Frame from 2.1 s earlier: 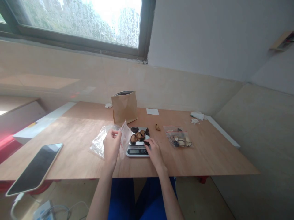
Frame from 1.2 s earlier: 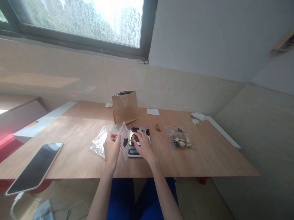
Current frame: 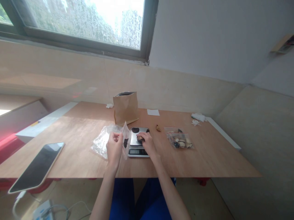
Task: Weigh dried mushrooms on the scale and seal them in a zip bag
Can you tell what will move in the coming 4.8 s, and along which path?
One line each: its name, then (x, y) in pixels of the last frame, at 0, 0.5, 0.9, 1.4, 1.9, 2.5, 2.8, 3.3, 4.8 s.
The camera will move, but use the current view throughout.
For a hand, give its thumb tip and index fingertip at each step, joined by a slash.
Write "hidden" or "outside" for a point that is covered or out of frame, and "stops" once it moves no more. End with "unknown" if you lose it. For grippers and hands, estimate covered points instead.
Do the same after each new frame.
clear zip bag with red seal: (126, 141) (128, 141) (128, 142) (130, 144) (131, 142) (128, 142) (129, 143) (130, 148) (128, 142)
handful of dried mushrooms: (140, 139) (135, 134) (136, 136) (132, 138) (131, 144) (129, 143) (130, 144) hidden (128, 145)
brown dried mushroom: (143, 133) (143, 133) (143, 133) (143, 133) (143, 133) (143, 140) (138, 133) (130, 138) hidden
right hand: (144, 140)/(135, 136) (136, 136)/(127, 131) (136, 138)/(129, 135) (137, 142)/(135, 135) (140, 129)/(138, 129) (144, 141)/(139, 138) (138, 135)/(133, 132) (131, 139)/(123, 137) (139, 131)/(136, 126)

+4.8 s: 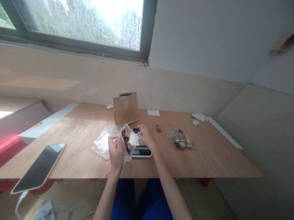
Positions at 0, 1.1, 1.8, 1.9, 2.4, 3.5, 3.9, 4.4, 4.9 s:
clear zip bag with red seal: (129, 142) (125, 142) (116, 141) (117, 141) (125, 143) (136, 148) (138, 149) stops
handful of dried mushrooms: (128, 145) (124, 145) (117, 144) (118, 144) (127, 148) (137, 150) (138, 152) (137, 154) (138, 155)
dark dried mushroom: (136, 130) hidden (130, 131) (133, 128) (129, 146) hidden hidden hidden hidden
left hand: (122, 135)/(120, 139) (118, 136)/(115, 140) (109, 138)/(106, 141) (110, 137)/(108, 141) (119, 138)/(117, 141) (124, 138)/(126, 140) (124, 139)/(125, 139) (122, 139)/(124, 141) (121, 141)/(123, 143)
right hand: (139, 132)/(136, 126) (136, 135)/(134, 129) (129, 132)/(127, 131) (133, 128)/(132, 126) (128, 144)/(122, 145) (140, 142)/(135, 141) (153, 141)/(143, 143) (157, 141)/(152, 141) (159, 141)/(153, 143)

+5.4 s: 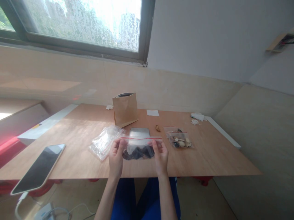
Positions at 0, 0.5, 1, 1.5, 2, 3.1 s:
left hand: (124, 141)/(125, 142) (128, 141)/(129, 143) (128, 142)/(128, 142) (130, 143)/(131, 143) (129, 143)/(130, 144) (131, 145)/(130, 145)
right hand: (154, 141)/(151, 143) (154, 141)/(152, 141) (154, 141)/(152, 142) (151, 142)/(149, 142) (150, 143)/(149, 143) (145, 145)/(144, 145)

